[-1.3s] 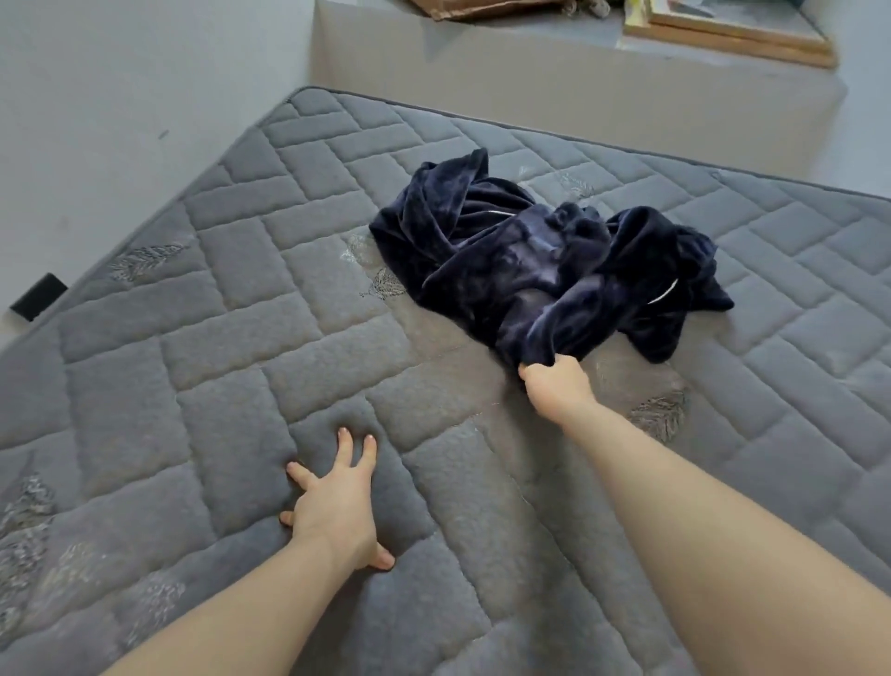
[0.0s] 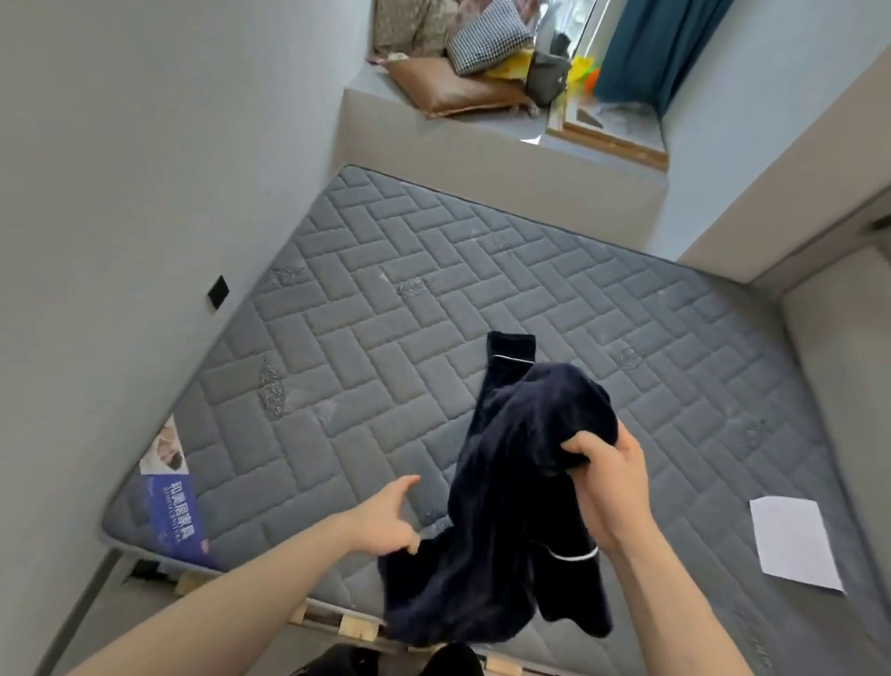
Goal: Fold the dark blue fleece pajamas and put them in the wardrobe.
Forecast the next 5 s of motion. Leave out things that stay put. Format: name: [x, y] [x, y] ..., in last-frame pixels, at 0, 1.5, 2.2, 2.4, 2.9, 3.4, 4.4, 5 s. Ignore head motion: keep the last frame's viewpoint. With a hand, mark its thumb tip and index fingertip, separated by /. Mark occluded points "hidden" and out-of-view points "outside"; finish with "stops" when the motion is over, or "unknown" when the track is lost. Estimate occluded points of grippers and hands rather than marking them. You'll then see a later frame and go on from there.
dark blue fleece pajama top: [508, 502] [524, 510] [417, 502] [419, 497] [434, 500] [462, 499] [471, 511] [488, 451]
left hand: [419, 542]/[417, 482] [524, 580]/[482, 505] [494, 402]/[489, 424] [485, 371]/[492, 384] [429, 347]/[435, 364] [445, 591]/[429, 530] [306, 421]/[328, 420] [329, 341]/[335, 343]
right hand: [559, 446]/[561, 428] [599, 417]/[596, 428] [478, 579]/[511, 503] [406, 614]/[469, 498] [499, 512]/[484, 514] [539, 417]/[515, 414] [656, 534]/[649, 552] [674, 490]/[653, 477]

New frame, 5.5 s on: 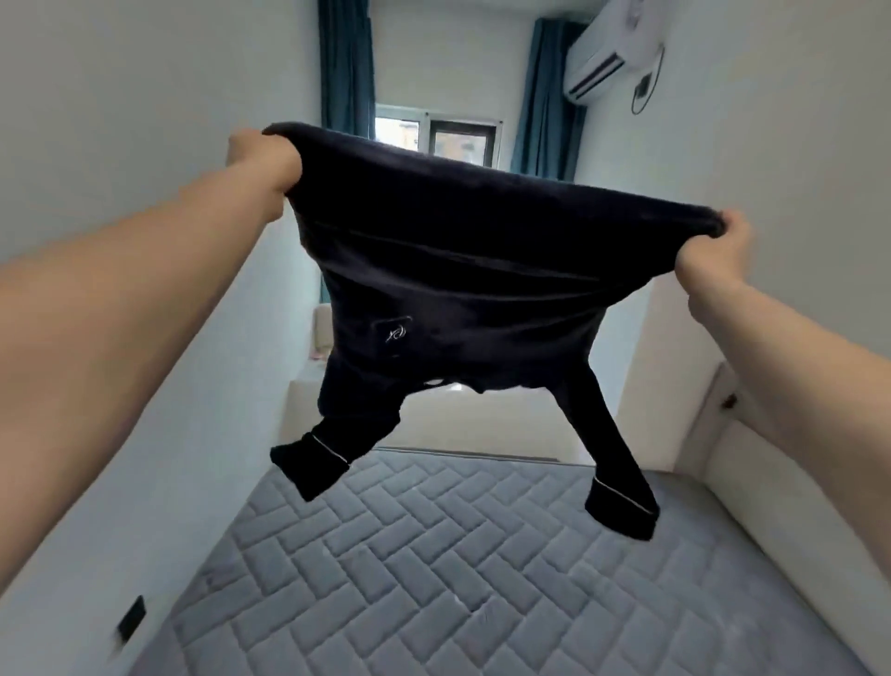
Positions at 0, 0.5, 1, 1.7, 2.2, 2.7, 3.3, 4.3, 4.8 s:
dark blue fleece pajama top: [473, 286] [469, 447] outside outside outside outside outside outside outside
left hand: [255, 160]/[268, 155] [271, 373]/[288, 372] outside outside outside [350, 640]/[332, 644] [426, 623]/[407, 608] outside outside
right hand: [697, 252]/[687, 227] [666, 450]/[647, 438] outside outside outside outside outside outside outside

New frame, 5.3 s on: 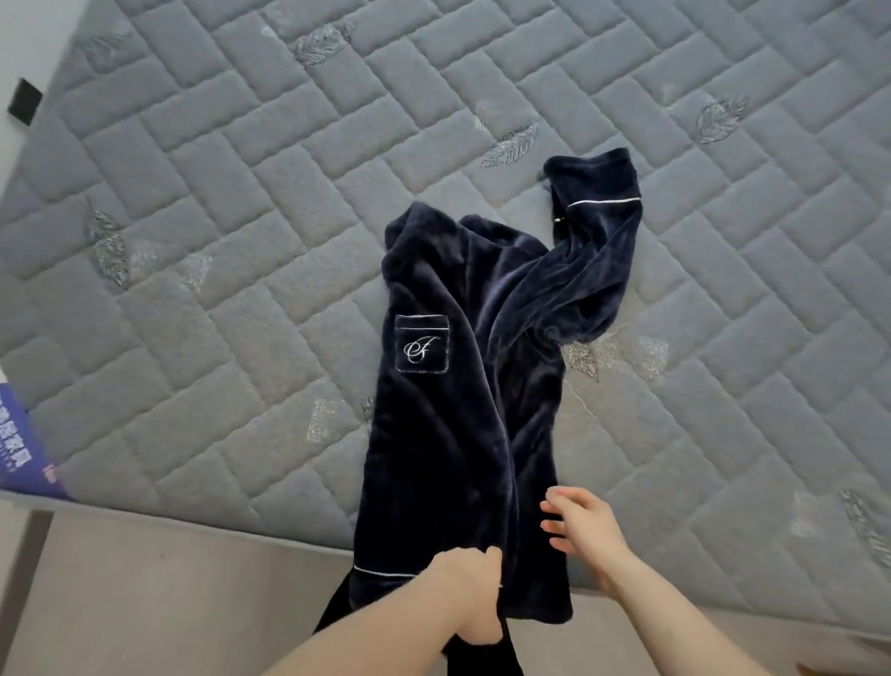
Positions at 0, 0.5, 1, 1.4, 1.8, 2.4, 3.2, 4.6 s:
dark blue fleece pajama top: [459, 411] [473, 395] [499, 386] [493, 360] [488, 347] [476, 367] [479, 400] [473, 413]
left hand: [487, 615]/[489, 560] [444, 372]/[448, 346] [485, 380]/[476, 333] [452, 266]/[440, 262] [441, 242]/[418, 232] [450, 346]/[422, 334] [435, 408]/[435, 412] [448, 398]/[412, 381]
right hand: [550, 495]/[545, 493] [487, 412]/[497, 419] [542, 407]/[564, 409] [599, 227]/[649, 247] [619, 212]/[630, 188] [538, 378]/[508, 358] [509, 360]/[523, 308] [508, 474]/[518, 481]

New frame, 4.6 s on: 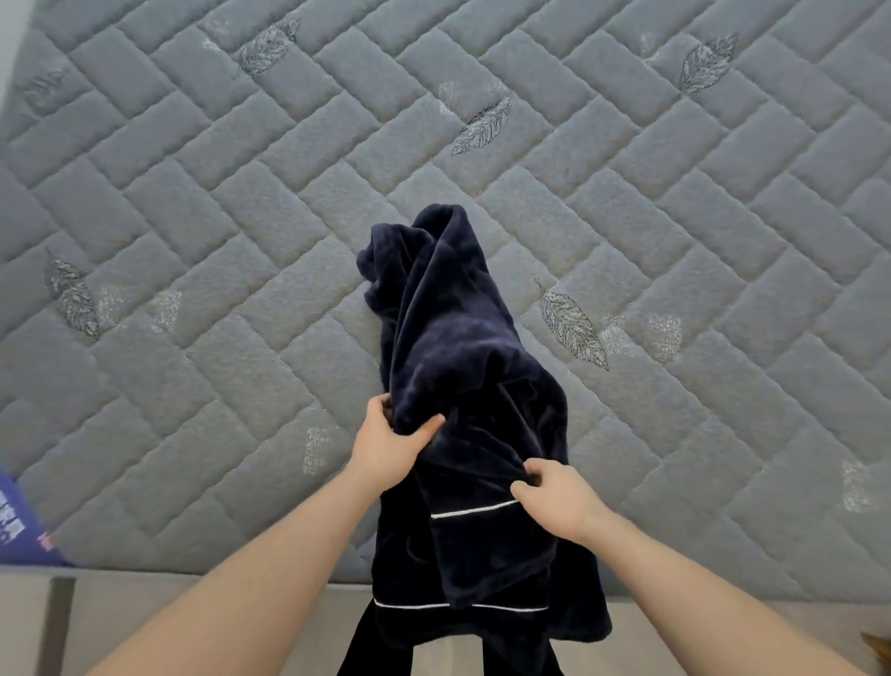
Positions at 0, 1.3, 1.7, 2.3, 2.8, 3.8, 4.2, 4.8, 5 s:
dark blue fleece pajama top: [473, 425] [474, 449] [479, 347] [458, 311] [454, 316] [475, 390] [473, 392] [525, 479] outside
left hand: [443, 413]/[404, 398] [398, 536]/[411, 488] [369, 370]/[390, 330] [385, 252]/[373, 269] [463, 237]/[450, 205] [423, 370]/[419, 388] [426, 343]/[383, 328] [466, 444]/[451, 408] [498, 636]/[492, 506]
right hand: [519, 487]/[531, 494] [564, 525]/[584, 454] [608, 377]/[570, 338] [493, 262]/[521, 247] [496, 255]/[510, 256] [532, 325]/[525, 345] [519, 372]/[548, 347] [615, 494]/[616, 459] outside

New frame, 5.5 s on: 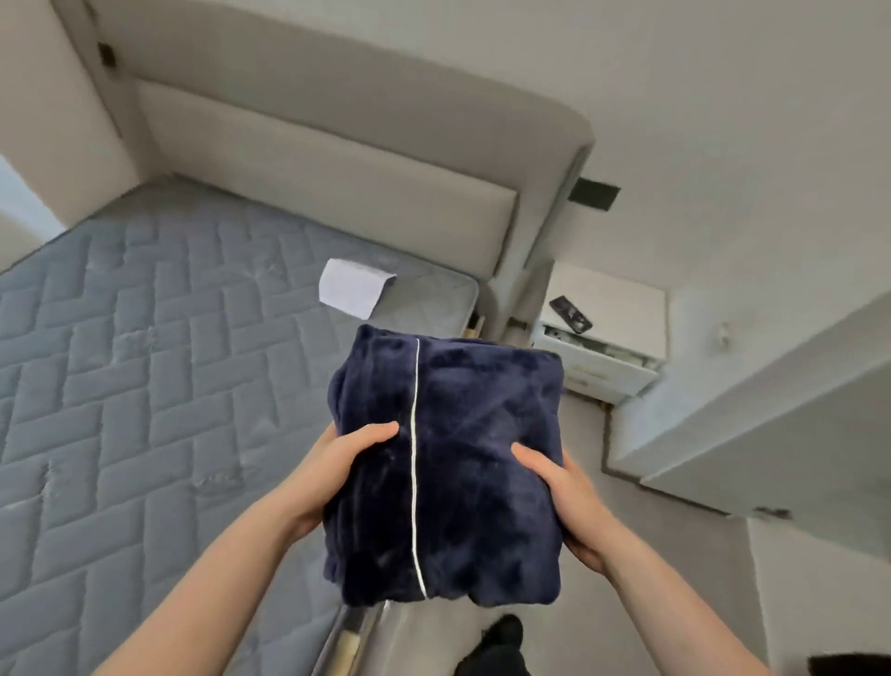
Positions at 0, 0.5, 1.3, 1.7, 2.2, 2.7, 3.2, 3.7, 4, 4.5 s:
dark blue fleece pajama top: [445, 470] [848, 399] outside outside hidden outside outside outside outside hidden
left hand: [402, 427]/[393, 409] [816, 342]/[758, 328] outside outside unknown
right hand: [510, 444]/[514, 421] outside outside unknown

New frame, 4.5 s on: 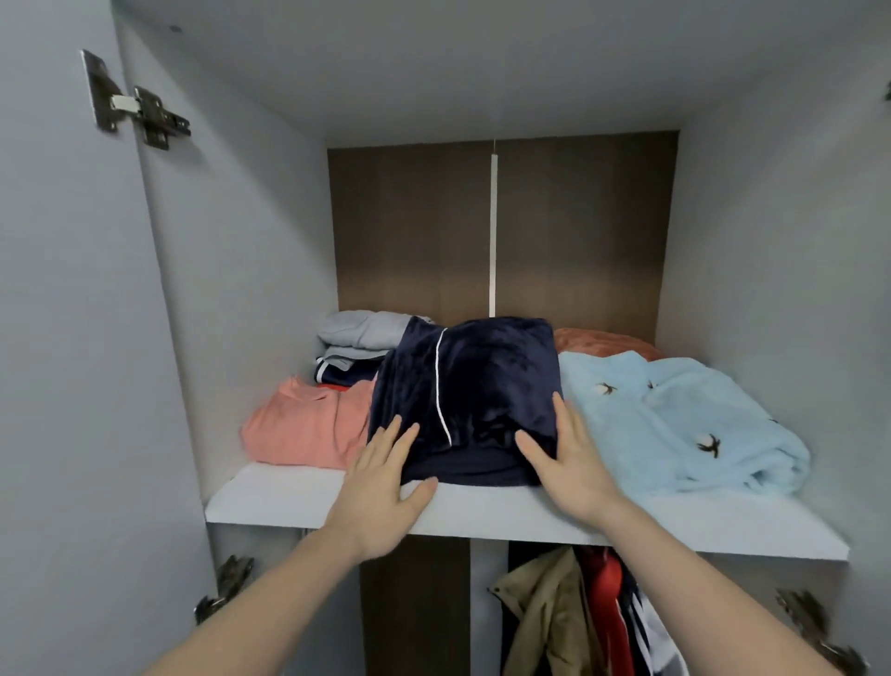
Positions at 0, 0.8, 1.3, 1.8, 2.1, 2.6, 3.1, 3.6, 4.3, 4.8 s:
dark blue fleece pajama top: [471, 387] [489, 400] [489, 400] [489, 400] [489, 400] [489, 400] [489, 400] hidden hidden hidden
white wardrobe door: [84, 362] [84, 362] [102, 531] [230, 504] [297, 494] [300, 455] [324, 431] [333, 425] [330, 404] [329, 425]
white wardrobe door with black handle: outside outside outside hidden outside outside outside [759, 459] [720, 392] [723, 399]

